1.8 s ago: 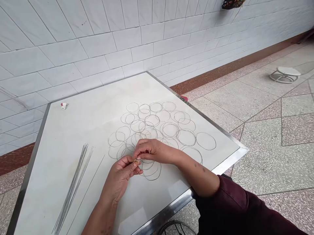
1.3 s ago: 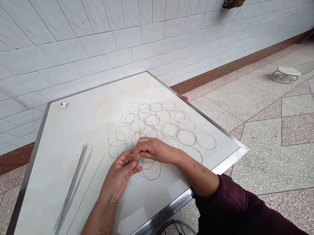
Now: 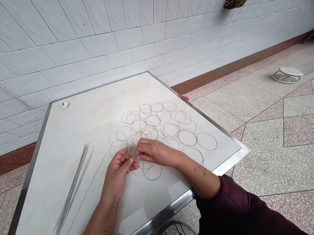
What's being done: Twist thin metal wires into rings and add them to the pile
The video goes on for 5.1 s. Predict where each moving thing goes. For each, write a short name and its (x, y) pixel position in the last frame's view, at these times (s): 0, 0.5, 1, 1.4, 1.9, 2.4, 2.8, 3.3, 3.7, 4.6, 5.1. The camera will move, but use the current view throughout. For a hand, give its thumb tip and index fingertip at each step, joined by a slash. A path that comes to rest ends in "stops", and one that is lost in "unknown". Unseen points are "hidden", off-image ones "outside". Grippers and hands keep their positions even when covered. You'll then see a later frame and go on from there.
left hand: (134, 156)/(131, 149) (134, 156)/(131, 149) (130, 156)/(130, 148) (130, 155)/(128, 145) (130, 155)/(129, 144) (131, 157)/(131, 145) (134, 158)/(132, 146) (136, 157)/(134, 148) (136, 158)/(135, 148) (138, 158)/(137, 149) (140, 160)/(138, 151)
right hand: (139, 157)/(139, 159) (138, 157)/(136, 160) (142, 149)/(139, 153) (143, 147)/(139, 149) (141, 148)/(140, 151) (141, 149)/(140, 152) (139, 152)/(138, 154) (137, 155)/(135, 157) (138, 156)/(135, 154) (137, 157)/(137, 159) (138, 162)/(139, 162)

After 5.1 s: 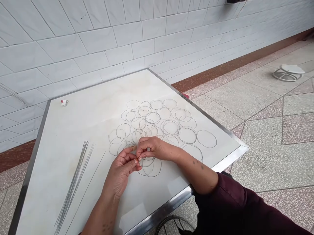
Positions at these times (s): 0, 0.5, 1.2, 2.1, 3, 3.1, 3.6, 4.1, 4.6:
thin metal wire ring: (142, 160) (141, 159) (133, 152) (134, 146) (133, 149) (134, 148) (134, 149) (133, 149) (132, 146)
left hand: (139, 157)/(138, 148) (139, 158)/(137, 147) (126, 153)/(119, 142) (128, 153)/(122, 143) (125, 152)/(119, 143) (125, 153)/(120, 143) (128, 154)/(122, 143) stops
right hand: (138, 159)/(139, 159) (137, 153)/(136, 153) (142, 144)/(140, 148) (143, 139)/(137, 133) (131, 172)/(134, 129) (131, 169)/(133, 131) (133, 168)/(132, 133) (134, 168)/(134, 131) (132, 170)/(134, 130)

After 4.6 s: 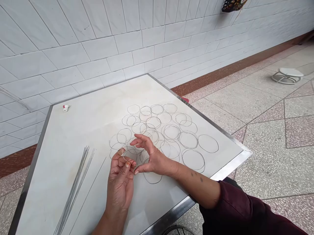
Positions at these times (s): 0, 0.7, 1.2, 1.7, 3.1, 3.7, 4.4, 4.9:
left hand: (129, 161)/(123, 150) (131, 162)/(125, 151) (131, 163)/(125, 152) (129, 160)/(126, 151) (127, 159)/(127, 156) (131, 160)/(128, 158) (130, 160)/(127, 156) (129, 158)/(125, 150)
right hand: (133, 177)/(135, 135) (135, 174)/(135, 137) (136, 174)/(135, 137) (136, 173)/(134, 136) (137, 171)/(135, 135) stops

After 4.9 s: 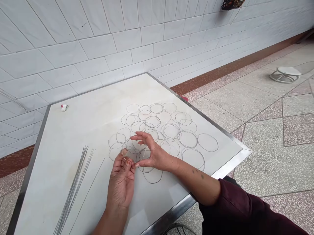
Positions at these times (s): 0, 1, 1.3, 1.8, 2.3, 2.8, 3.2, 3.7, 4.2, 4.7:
thin metal wire ring: (133, 151) (134, 154) (134, 154) (134, 154) (131, 151) (135, 148) (137, 149) (136, 150) (142, 149) (133, 148)
left hand: (129, 158)/(124, 150) (135, 163)/(130, 159) (134, 161)/(131, 158) (133, 161)/(130, 156) (127, 158)/(123, 149) (131, 158)/(130, 152) (126, 156)/(130, 152) (131, 158)/(131, 152) (141, 161)/(141, 154) (131, 158)/(134, 155)
right hand: (134, 170)/(135, 133) (137, 181)/(134, 135) (134, 176)/(135, 137) (131, 173)/(134, 138) (133, 176)/(136, 134) (140, 142)/(140, 141) (142, 141)/(141, 141) (143, 141)/(143, 142) (147, 134)/(147, 139) (142, 143)/(139, 143)

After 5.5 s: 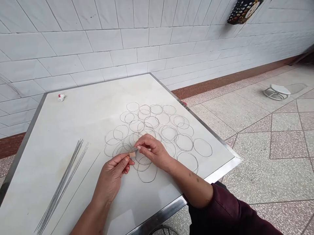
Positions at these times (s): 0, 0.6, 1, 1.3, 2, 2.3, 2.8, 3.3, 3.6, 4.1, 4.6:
thin metal wire ring: (133, 149) (137, 159) (138, 163) (137, 167) (138, 167) (138, 166) (136, 160) (139, 160) (137, 157) stops
left hand: (130, 156)/(133, 155) (133, 159)/(134, 168) (130, 157)/(131, 149) (131, 159)/(132, 149) (134, 162)/(132, 151) (133, 163)/(131, 151) (132, 161)/(130, 148) (133, 161)/(132, 148) (133, 160)/(129, 145) (131, 158)/(126, 144) (132, 159)/(126, 144)
right hand: (138, 148)/(135, 149) (135, 160)/(132, 161) (136, 157)/(135, 158) (135, 160)/(133, 162) (135, 160)/(133, 161) (135, 160)/(133, 162) (135, 156)/(132, 152) (136, 154)/(133, 156) (135, 153)/(134, 147) (137, 149)/(135, 146) (138, 146)/(139, 148)

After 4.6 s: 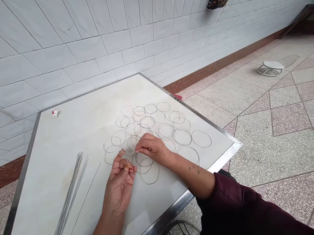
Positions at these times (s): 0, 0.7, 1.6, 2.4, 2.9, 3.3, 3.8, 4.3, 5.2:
thin metal wire ring: (134, 161) (130, 154) (126, 157) (126, 155) (125, 156) (127, 158) (128, 158) (127, 159) (124, 161)
left hand: (131, 165)/(123, 151) (125, 163)/(118, 151) (118, 163)/(112, 152) (119, 163)/(112, 153) (118, 162)/(111, 154) (119, 161)/(113, 153) (119, 163)/(118, 154) (123, 164)/(123, 155) (124, 160)/(120, 153)
right hand: (135, 151)/(136, 153) (137, 147)/(134, 142) (138, 152)/(135, 152) (138, 149)/(137, 149) (136, 153)/(135, 150) (137, 146)/(135, 149) (138, 148)/(136, 148) (137, 151)/(135, 152) (132, 156)/(132, 156)

